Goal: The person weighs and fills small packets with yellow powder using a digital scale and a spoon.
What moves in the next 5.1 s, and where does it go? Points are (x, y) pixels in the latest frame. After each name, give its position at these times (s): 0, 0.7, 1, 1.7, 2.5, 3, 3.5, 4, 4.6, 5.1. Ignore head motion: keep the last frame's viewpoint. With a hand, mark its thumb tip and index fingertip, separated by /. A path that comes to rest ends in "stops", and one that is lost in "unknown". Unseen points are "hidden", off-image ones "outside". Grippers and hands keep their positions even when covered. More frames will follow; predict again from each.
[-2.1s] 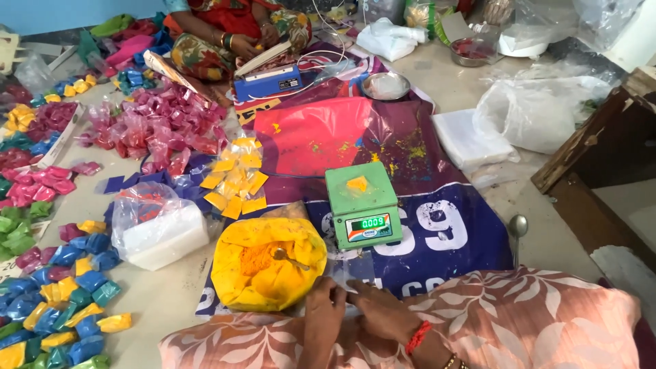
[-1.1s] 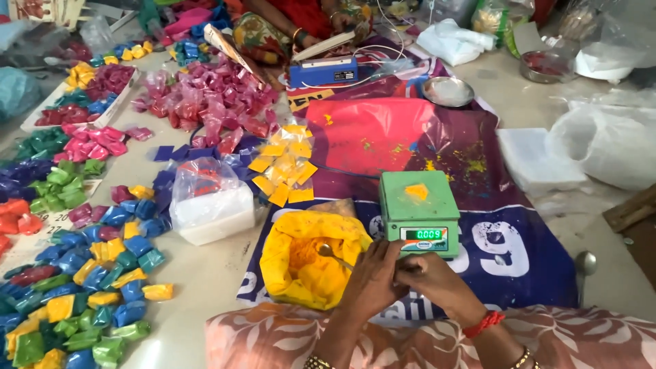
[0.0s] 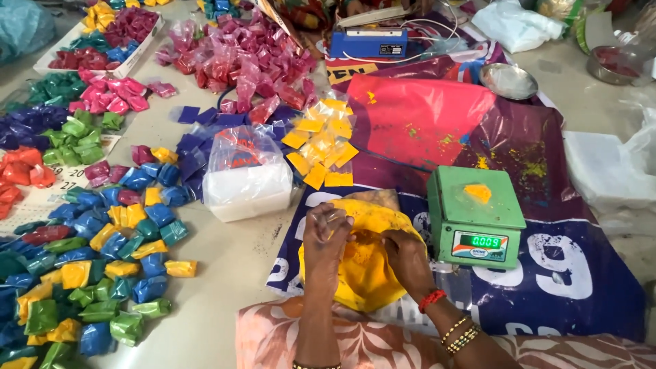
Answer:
metal scooping spoon: (377, 238) (397, 248) (488, 248) (508, 208) (517, 202) (509, 199) (513, 199) (506, 198) (420, 248) (398, 247)
small clear packet for yellow powder: (333, 227) (336, 220) (340, 223) (342, 227) (343, 228) (346, 229) (346, 230) (346, 229) (335, 220) (335, 222)
left hand: (349, 221)/(333, 207) (349, 224)/(333, 206) (355, 229)/(339, 209) (358, 233)/(342, 213) (361, 234)/(345, 214) (364, 236)/(347, 216) (364, 237)/(347, 216) (365, 237)/(348, 216) (351, 224)/(334, 207) (350, 225)/(331, 209)
right hand: (385, 241)/(383, 236) (422, 253)/(417, 249) (530, 265)/(518, 257) (524, 219)/(519, 214) (534, 219)/(530, 213) (523, 217)/(522, 209) (526, 216)/(523, 206) (519, 216)/(517, 209) (448, 271)/(441, 253) (389, 246)/(381, 230)

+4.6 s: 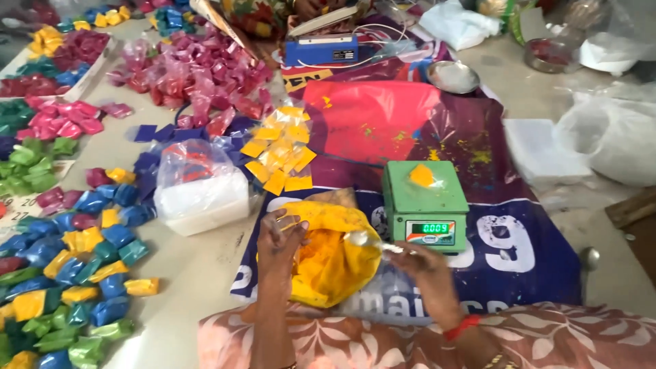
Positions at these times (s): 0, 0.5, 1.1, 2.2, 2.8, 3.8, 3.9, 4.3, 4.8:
metal scooping spoon: (374, 243) (353, 244) (331, 245) (348, 234) (347, 220) (350, 254) (338, 253) stops
small clear packet for yellow powder: (422, 176) (422, 176) (422, 176) (422, 176) (422, 176) (422, 176) (422, 176) (420, 174) (383, 143)
small clear packet for yellow powder: (289, 224) (287, 226) (288, 230) (301, 240) (317, 243) (308, 236) (304, 235) (311, 231) (320, 228)
left hand: (303, 227)/(288, 212) (303, 227)/(285, 214) (309, 229)/(287, 215) (317, 248)/(294, 224) (328, 256)/(310, 227) (322, 242)/(309, 222) (319, 243)/(307, 223) (326, 237)/(313, 219) (336, 239)/(325, 218)
right hand: (405, 262)/(397, 246) (350, 244)/(341, 230) (351, 246)/(345, 242) (377, 228)/(371, 227) (382, 208)/(375, 205) (370, 260)/(369, 249) (386, 249)/(382, 242) (436, 180)/(435, 191) (390, 135)/(389, 142)

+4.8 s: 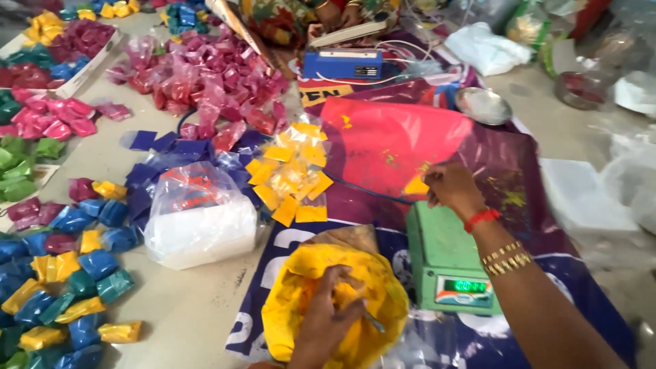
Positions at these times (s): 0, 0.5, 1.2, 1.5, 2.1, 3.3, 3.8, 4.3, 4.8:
small clear packet for yellow powder: (418, 183) (359, 139) (368, 149) (368, 149) (368, 149) hidden hidden hidden hidden
small clear packet for yellow powder: (348, 290) (349, 296) (369, 314) (423, 301) (470, 247) stops
small clear packet for yellow powder: hidden hidden hidden hidden hidden (419, 353) (421, 359) (419, 358) (430, 361)
left hand: (364, 302)/(352, 273) (365, 312)/(353, 282) (390, 342)/(379, 293) (372, 314)/(358, 290) (359, 302)/(349, 287) (407, 356)/(396, 331) outside/(422, 349) (410, 361)/(407, 354) outside/(420, 355)
right hand: (426, 174)/(424, 182) (370, 130)/(373, 117) (383, 337)/(365, 309) (446, 286)/(435, 256) (474, 302)/(474, 294) outside/(436, 358) (421, 360)/(429, 356) (429, 367)/(435, 353) (439, 365)/(433, 337)

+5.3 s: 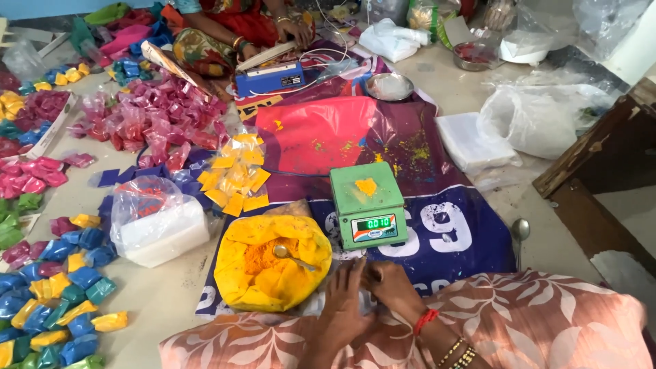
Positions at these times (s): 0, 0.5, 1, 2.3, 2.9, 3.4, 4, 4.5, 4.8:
metal scooping spoon: (293, 257) (293, 257) (293, 257) (294, 241) (288, 256) (269, 255) (281, 252) (276, 256) (281, 259)
small clear packet for yellow powder: (363, 273) (372, 284) (370, 268) (268, 256) (267, 255) (278, 262) (275, 257) (281, 254) (283, 257)
left hand: (374, 310)/(361, 258) (376, 297)/(362, 263) (375, 295)/(361, 266) (285, 266)/(266, 244) (282, 262)/(262, 241) (297, 267)/(274, 242) (286, 250)/(272, 235) (285, 254)/(283, 239) (286, 257)/(285, 246)
right hand: (365, 275)/(367, 275) (372, 278)/(367, 275) (373, 279)/(370, 258) (310, 238)/(307, 232) (307, 254)/(305, 246) (284, 261)/(281, 248) (300, 254)/(300, 244) (293, 260)/(290, 251) (297, 259)/(300, 250)

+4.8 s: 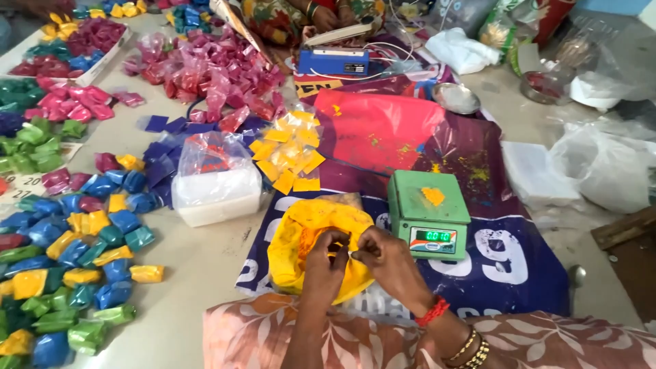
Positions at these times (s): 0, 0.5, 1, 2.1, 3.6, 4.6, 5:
metal scooping spoon: (354, 253) (354, 254) (358, 253) hidden (343, 238) (336, 230) (364, 246)
small clear packet for yellow powder: (342, 249) (344, 252) (348, 252) (364, 252) (306, 240) (330, 244) (322, 240)
left hand: (345, 250)/(345, 238) (349, 249)/(346, 240) (353, 252)/(349, 237) (374, 271)/(364, 233) (320, 246)/(296, 224) (345, 254)/(327, 229) (335, 248)/(316, 226)
right hand: (358, 254)/(362, 246) (366, 260)/(356, 251) (368, 259)/(368, 253) (367, 259)/(377, 269) (369, 235)/(363, 234) (359, 248)/(340, 233) (394, 256)/(387, 248)

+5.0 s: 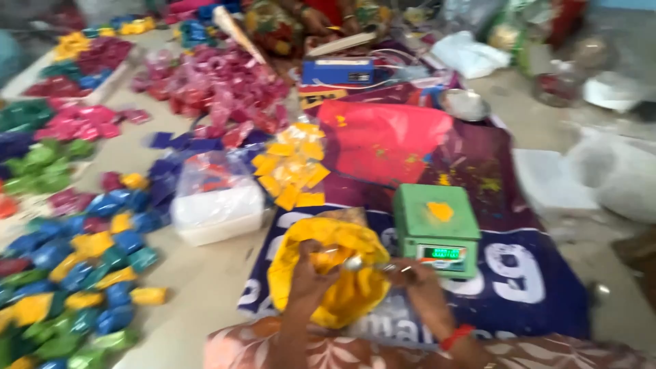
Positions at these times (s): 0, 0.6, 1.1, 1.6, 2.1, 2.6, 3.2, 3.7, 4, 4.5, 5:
metal scooping spoon: (369, 265) (363, 284) stops
small clear packet for yellow powder: (439, 211) (441, 210) (377, 163) (347, 132) (358, 142) (358, 142) (358, 142) hidden hidden hidden hidden
small clear packet for yellow powder: (326, 259) (323, 261) (333, 267) (337, 277) (355, 275) (396, 266) (437, 211) stops
left hand: (340, 268)/(320, 245) (339, 270)/(320, 246) (348, 276)/(333, 254) (348, 282)/(334, 263) (363, 291)/(346, 258) (382, 302)/(354, 257) (366, 287)/(344, 259) (323, 268)/(315, 260) (329, 271)/(323, 263) (353, 301)/(351, 293) (371, 320)/(360, 303)
right hand: (400, 276)/(393, 268) (448, 222)/(446, 202) (390, 162)/(387, 167) (370, 131)/(365, 133) (358, 284)/(350, 263) (405, 257)/(400, 259) (439, 226)/(438, 223) (392, 307)/(399, 284) (385, 363)/(393, 330) (392, 331)/(400, 303) (403, 322)/(401, 315)

